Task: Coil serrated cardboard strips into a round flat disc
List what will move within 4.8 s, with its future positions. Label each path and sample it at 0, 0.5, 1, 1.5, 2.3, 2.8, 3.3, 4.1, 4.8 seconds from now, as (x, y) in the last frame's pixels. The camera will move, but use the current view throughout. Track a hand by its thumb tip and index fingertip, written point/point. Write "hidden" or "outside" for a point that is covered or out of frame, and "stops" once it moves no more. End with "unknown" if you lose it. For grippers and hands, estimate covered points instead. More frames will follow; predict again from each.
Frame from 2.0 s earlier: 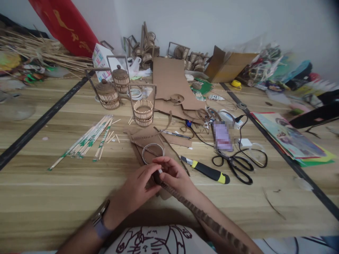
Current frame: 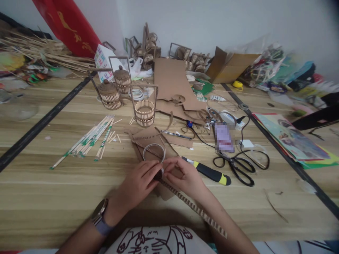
right hand: (166, 173)/(162, 164) (165, 172)/(157, 166) (164, 171)/(155, 165) (165, 170)/(156, 164) (164, 170)/(155, 163) (165, 173)/(157, 162) (165, 173)/(158, 162) (167, 172)/(161, 160) (167, 169)/(163, 157)

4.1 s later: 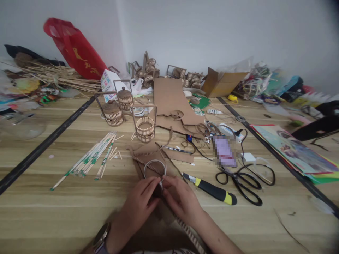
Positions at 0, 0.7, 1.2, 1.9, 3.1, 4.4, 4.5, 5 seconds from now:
right hand: (167, 191)/(162, 178) (168, 189)/(163, 176) (167, 189)/(161, 183) (168, 190)/(164, 184) (169, 189)/(165, 190) (169, 188)/(163, 188) (168, 189)/(163, 188) (170, 189)/(166, 191)

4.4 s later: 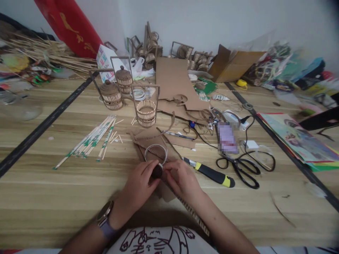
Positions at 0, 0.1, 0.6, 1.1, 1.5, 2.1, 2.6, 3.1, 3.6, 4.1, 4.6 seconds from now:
coiled corrugated cardboard strip: (157, 171) (157, 172) (159, 173) (161, 177) (160, 176) (160, 176) (153, 168) (158, 171) (148, 159) (148, 160) (156, 170)
left hand: (154, 174)/(160, 162) (154, 174)/(160, 163) (155, 176)/(160, 163) (156, 181)/(165, 168) (155, 180)/(163, 167) (155, 180)/(162, 167) (153, 174)/(150, 160) (157, 171)/(152, 166) (149, 160)/(144, 157) (148, 160)/(141, 158) (155, 170)/(149, 167)
right hand: (170, 171)/(164, 170) (169, 171)/(164, 170) (171, 172)/(168, 173) (173, 167)/(174, 165) (175, 165)/(176, 160) (206, 147)/(204, 146) (158, 181)/(157, 173) (154, 182)/(159, 182) (160, 183)/(163, 183) (162, 187)/(162, 188) (171, 177)/(170, 176)

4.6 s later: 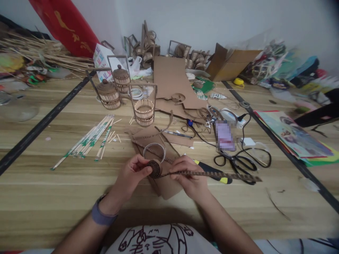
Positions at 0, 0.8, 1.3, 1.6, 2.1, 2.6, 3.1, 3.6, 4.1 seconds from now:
coiled corrugated cardboard strip: (154, 169) (160, 180) (162, 183) (163, 184) (161, 186) (155, 172) (158, 173) (155, 171) (155, 173)
left hand: (153, 168)/(147, 166) (159, 178)/(153, 174) (160, 181)/(155, 177) (161, 182)/(155, 180) (159, 182)/(158, 185) (155, 173)/(156, 167) (154, 170)/(159, 167) (153, 169)/(157, 159) (156, 177)/(162, 161)
right hand: (169, 175)/(168, 174) (174, 173)/(169, 174) (173, 172)/(167, 176) (170, 173)/(165, 178) (163, 183)/(155, 169) (158, 175)/(160, 175) (158, 174)/(161, 179) (159, 170)/(163, 181) (154, 180)/(160, 181)

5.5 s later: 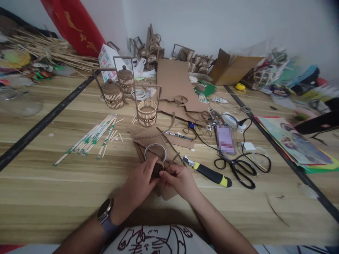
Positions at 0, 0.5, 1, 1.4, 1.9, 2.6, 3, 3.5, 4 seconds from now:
coiled corrugated cardboard strip: (158, 169) (157, 169) (158, 170) (158, 172) (158, 172) (159, 170) (150, 165) (153, 183) (155, 188)
thin white tape roll: (155, 155) (155, 155) (155, 155) (155, 155) (155, 155) (155, 155) (156, 154) (154, 158) (160, 162)
left hand: (152, 174)/(158, 159) (149, 171)/(164, 163) (152, 172)/(161, 160) (153, 173)/(164, 159) (151, 173)/(167, 163) (151, 173)/(163, 162) (152, 170)/(155, 156) (154, 193)/(162, 176) (156, 203)/(164, 180)
right hand: (158, 171)/(166, 181) (157, 171)/(166, 183) (157, 172)/(166, 183) (157, 173)/(163, 184) (155, 174)/(163, 185) (152, 177)/(160, 187) (167, 164)/(158, 156) (168, 165)/(160, 157) (177, 156)/(177, 144)

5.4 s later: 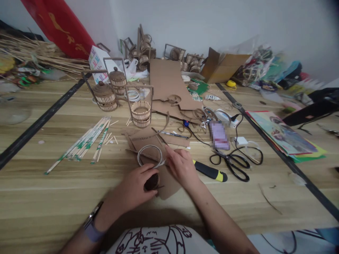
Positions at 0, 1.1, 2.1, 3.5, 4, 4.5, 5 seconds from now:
coiled corrugated cardboard strip: (151, 181) (151, 171) (153, 174) (154, 175) (154, 176) (152, 172) (152, 173)
small white piece of tape: (162, 163) (167, 162) (160, 171) (160, 169) (159, 171) (156, 170) (156, 170)
left hand: (152, 190)/(159, 173) (154, 178)/(156, 163) (157, 183)/(159, 165) (157, 183)/(159, 167) (156, 182)/(162, 166) (150, 176)/(158, 164) (148, 176)/(158, 163)
right hand: (170, 158)/(164, 145) (169, 160)/(168, 150) (161, 171)/(160, 157) (158, 177)/(161, 158) (157, 179)/(158, 157) (159, 169)/(162, 169) (159, 172)/(157, 169)

